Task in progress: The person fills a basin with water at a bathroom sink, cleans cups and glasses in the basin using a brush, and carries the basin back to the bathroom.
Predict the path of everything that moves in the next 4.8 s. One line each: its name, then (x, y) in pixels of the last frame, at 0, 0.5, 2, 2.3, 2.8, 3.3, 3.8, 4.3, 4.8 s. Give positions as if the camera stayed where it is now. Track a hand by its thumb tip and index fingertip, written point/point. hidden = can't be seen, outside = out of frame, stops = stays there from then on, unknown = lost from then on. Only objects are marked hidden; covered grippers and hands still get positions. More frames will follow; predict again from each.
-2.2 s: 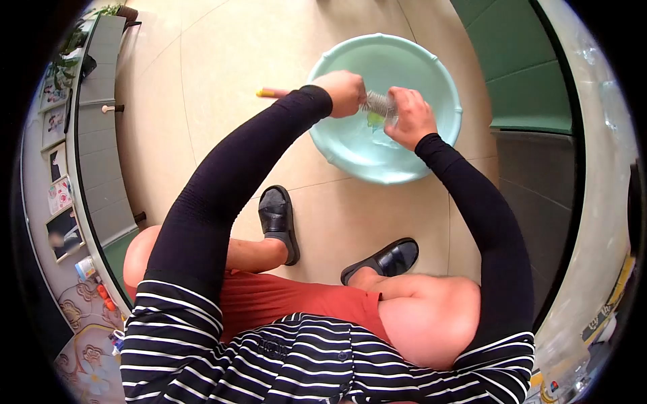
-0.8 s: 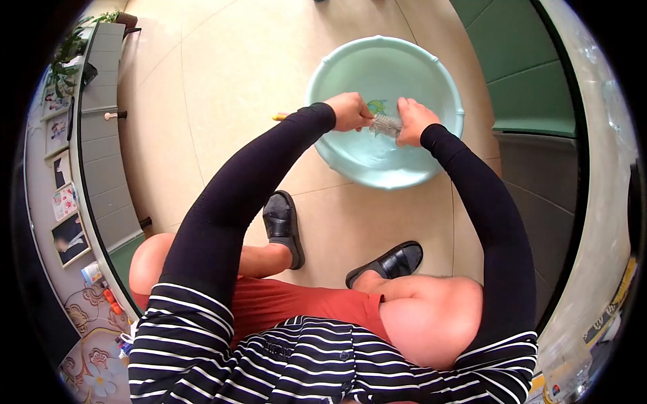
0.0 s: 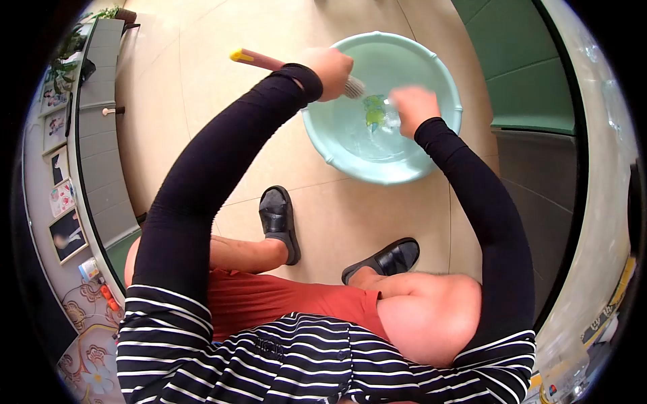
bottle brush with pink and yellow handle: (301, 73) (266, 63) (274, 66) (270, 64) (299, 60) (296, 69) (323, 84) (296, 82) (298, 67)
clear drinking glass: (399, 114) (411, 101) (403, 108) (420, 105) hidden (623, 182) (618, 172) stops
left hand: (334, 81)/(330, 80) (300, 87)/(298, 84) (305, 79)/(303, 80) (298, 74)/(297, 75) (326, 75)/(322, 73) (323, 85)/(323, 84) (349, 94)/(348, 95) (320, 68)/(317, 74) (321, 71)/(304, 65)
right hand: (405, 113)/(400, 99) (399, 101)/(398, 90) (399, 118)/(397, 104) (397, 123)/(424, 56) unknown

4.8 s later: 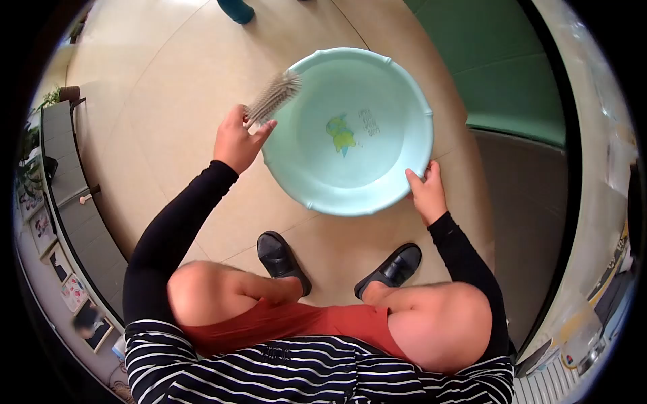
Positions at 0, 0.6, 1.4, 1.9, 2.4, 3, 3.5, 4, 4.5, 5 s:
mint green plastic basin: (348, 132) (342, 149) hidden hidden hidden outside outside outside outside outside
bottle brush with pink and yellow handle: (246, 123) (249, 153) hidden hidden hidden hidden outside outside outside outside
left hand: (270, 120)/(251, 117) (264, 146)/(252, 143) unknown

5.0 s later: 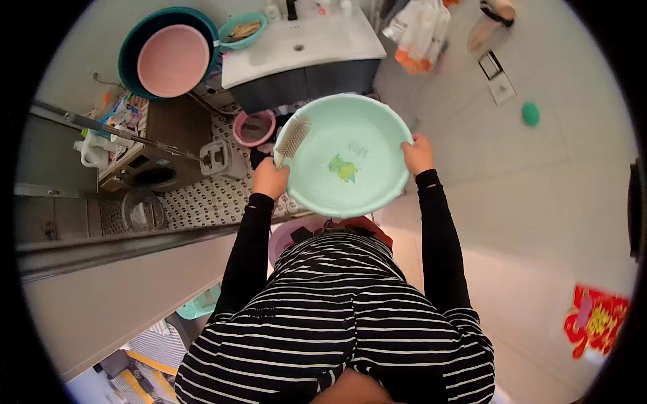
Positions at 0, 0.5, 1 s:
mint green plastic basin: (344, 156) (303, 81) (281, 46)
bottle brush with pink and yellow handle: (279, 160) (244, 93) (235, 49)
left hand: (286, 167)/(276, 167) (252, 94)/(244, 96) (240, 51)/(233, 55)
right hand: (405, 143)/(406, 140) (350, 65)/(352, 66) (324, 38)/(329, 42)

